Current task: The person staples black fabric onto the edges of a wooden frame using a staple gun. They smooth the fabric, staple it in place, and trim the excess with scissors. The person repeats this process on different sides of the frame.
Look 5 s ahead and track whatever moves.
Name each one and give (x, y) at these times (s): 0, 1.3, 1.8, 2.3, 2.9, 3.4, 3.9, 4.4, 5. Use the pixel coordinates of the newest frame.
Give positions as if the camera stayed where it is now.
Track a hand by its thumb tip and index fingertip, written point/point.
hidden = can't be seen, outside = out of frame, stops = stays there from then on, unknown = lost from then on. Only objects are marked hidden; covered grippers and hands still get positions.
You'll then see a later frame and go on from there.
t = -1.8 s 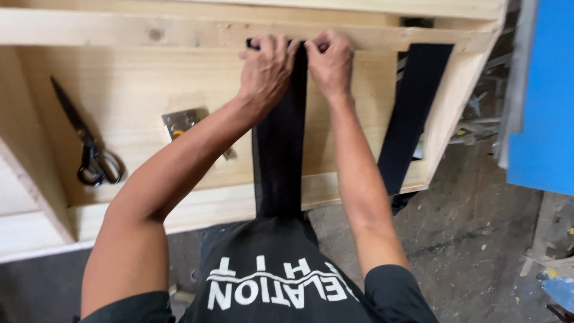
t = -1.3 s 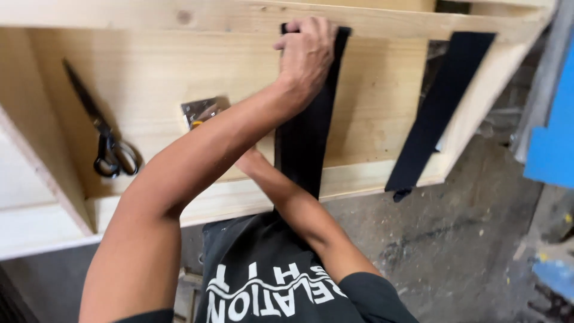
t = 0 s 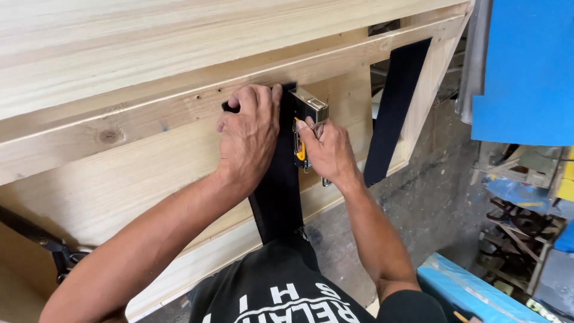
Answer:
wide black fabric strip: (278, 184) (271, 169) (271, 166) (270, 169) (272, 178) stops
metal staple gun with yellow grip: (309, 121) (314, 186) (302, 193) (295, 189) (263, 131) (257, 122) (267, 129) (272, 131) (278, 117)
left hand: (262, 117)/(273, 87) (237, 107)/(244, 92) (234, 102)/(219, 105) (217, 99)/(217, 108) (232, 95)/(207, 78) (205, 93)/(213, 83) (202, 93)/(212, 81) (203, 92)/(210, 84) (210, 91)/(210, 82)
right hand: (301, 123)/(304, 143) (314, 189)/(309, 207) (298, 200)/(318, 222) (290, 196)/(313, 218) (254, 148)/(270, 151) (248, 138)/(264, 137) (257, 144)/(274, 153) (261, 141)/(278, 152) (265, 125)/(281, 152)

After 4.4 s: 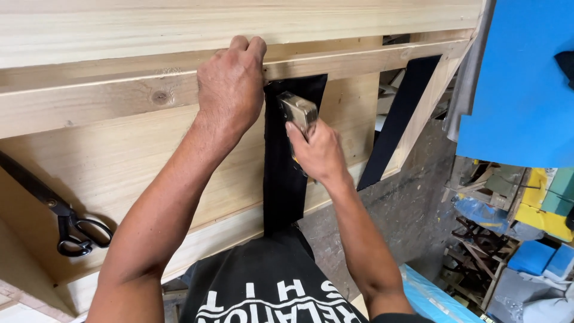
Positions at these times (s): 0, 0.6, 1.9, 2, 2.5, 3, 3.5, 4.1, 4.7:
wide black fabric strip: (282, 169) (283, 166) (284, 157) (284, 157) (282, 157) (282, 157) (293, 159) (294, 214) (287, 182)
metal staple gun with yellow grip: (299, 118) (308, 106) (326, 111) (325, 110) (323, 128) (335, 137) (334, 143) stops
left hand: (243, 71)/(253, 65) (249, 72)/(253, 62) (253, 73)/(248, 66) (257, 78)/(248, 66) (256, 74)/(245, 62) (268, 174)/(246, 158) (286, 220)/(281, 219) (317, 266)/(310, 259) (278, 210)/(265, 201)
right hand: (290, 125)/(302, 138) (296, 111)/(310, 137) (321, 114)/(327, 127) (319, 112)/(326, 126) (317, 135)/(321, 142) (330, 153)/(342, 143) (309, 218)/(306, 214) (299, 228)/(295, 223) (308, 228)/(307, 224)

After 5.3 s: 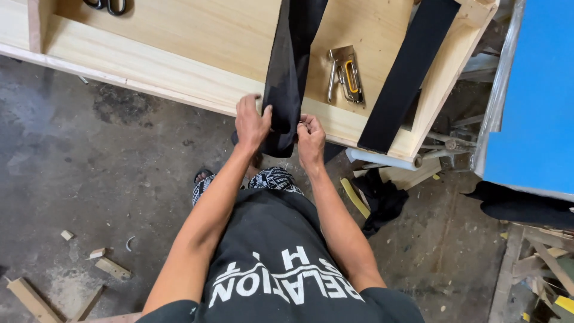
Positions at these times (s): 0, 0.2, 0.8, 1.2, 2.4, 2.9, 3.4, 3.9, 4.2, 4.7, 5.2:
wide black fabric strip: (290, 63) (293, 53) (289, 53) (286, 53) (289, 56) (284, 67) (282, 65) (280, 79) (279, 83) (276, 71) (280, 65)
left hand: (269, 108)/(259, 96) (278, 86)/(258, 68) (266, 94)/(264, 99) (261, 99)/(263, 105) (257, 107)/(257, 110) (252, 109)/(252, 113) (252, 107)/(249, 112) (256, 117)/(254, 124) (253, 118)/(252, 127) (246, 116)/(246, 128) (249, 113)/(248, 126)
right hand: (300, 124)/(298, 118) (305, 123)/(302, 118) (294, 123)/(301, 117) (266, 121)/(265, 112) (281, 126)/(283, 116) (288, 127)/(290, 128) (283, 124)/(284, 129) (281, 124)/(283, 126) stops

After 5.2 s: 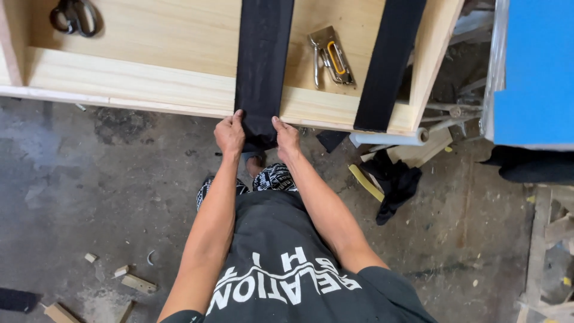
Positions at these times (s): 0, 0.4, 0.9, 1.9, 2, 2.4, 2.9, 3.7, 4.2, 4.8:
wide black fabric strip: (263, 56) (264, 56) (264, 62) (266, 48) (267, 51) (261, 76) (261, 88) (267, 101) (271, 102) (266, 88)
metal staple gun with yellow grip: (331, 58) (331, 58) (331, 58) (324, 43) (327, 46) (262, 151) (237, 142) (235, 123) (234, 122) (307, 115)
left hand: (238, 110)/(241, 123) (238, 111)/(240, 126) (240, 112)/(241, 127) (241, 117)/(224, 130) (241, 120)/(225, 132) (240, 121)/(223, 133) (241, 123)/(222, 133) (238, 136)/(231, 142) (239, 140)/(231, 145) (240, 126)/(225, 138)
right hand: (273, 116)/(274, 119) (274, 115)/(275, 117) (280, 123)/(282, 125) (318, 54)/(322, 54) (323, 50)/(325, 57) (244, 146)/(252, 162) (228, 138)/(235, 153) (225, 120)/(232, 133) (224, 116)/(230, 130) (299, 115)/(308, 120)

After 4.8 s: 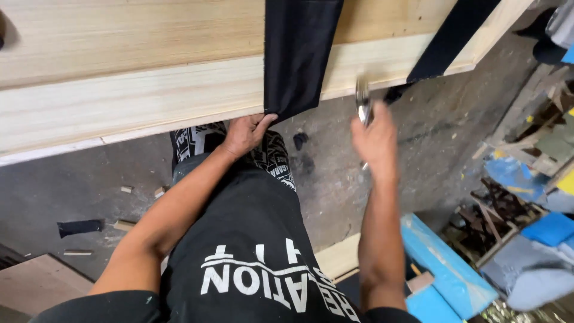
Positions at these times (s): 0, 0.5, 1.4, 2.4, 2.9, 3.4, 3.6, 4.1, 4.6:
wide black fabric strip: (298, 49) (289, 57) (288, 47) (296, 60) (292, 47) (285, 43) (280, 53) (282, 60) (282, 60)
metal staple gun with yellow grip: (363, 106) (387, 26) (387, 26) (387, 26) (387, 26) (394, 80) (339, 125) (331, 113) (342, 125)
left hand: (274, 115)/(259, 132) (292, 121)/(286, 124) (314, 103)/(314, 107) (319, 106)/(322, 112) (315, 101)/(318, 108) (311, 100)/(313, 105) (308, 109)/(306, 107) (308, 105)/(302, 99) (312, 107)/(306, 104)
right hand: (357, 117)/(366, 118) (345, 88)/(348, 81) (334, 108)/(333, 107) (343, 82)/(343, 87) (381, 66)/(377, 66) (384, 106)/(385, 96) (335, 132)/(331, 143) (322, 119)/(327, 123) (335, 136)/(339, 149)

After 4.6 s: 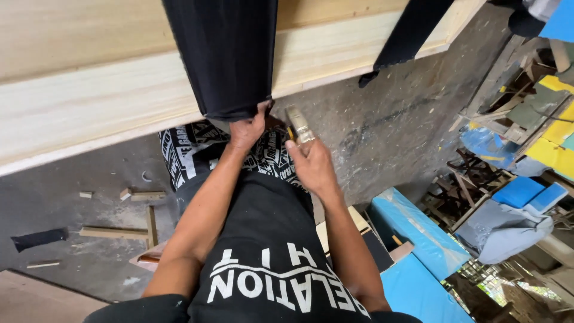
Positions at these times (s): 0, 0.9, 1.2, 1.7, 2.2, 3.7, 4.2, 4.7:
wide black fabric strip: (227, 52) (227, 55) (227, 53) (228, 48) (233, 49) (239, 56) stops
metal staple gun with yellow grip: (299, 130) (331, 39) (331, 39) (331, 39) (331, 35) (257, 147) (258, 164) (235, 139)
left hand: (269, 106)/(262, 102) (241, 117)/(234, 120) (243, 116)/(237, 106) (238, 112)/(238, 103) (240, 105)/(230, 128) (238, 104)/(239, 109) (225, 116)/(227, 128) (219, 107)/(219, 121)
right hand: (291, 144)/(296, 159) (307, 84)/(314, 70) (282, 78)/(275, 83) (292, 86)/(276, 68) (309, 62)/(336, 33) (245, 160)/(261, 169) (248, 177)/(268, 199) (223, 156)/(236, 159)

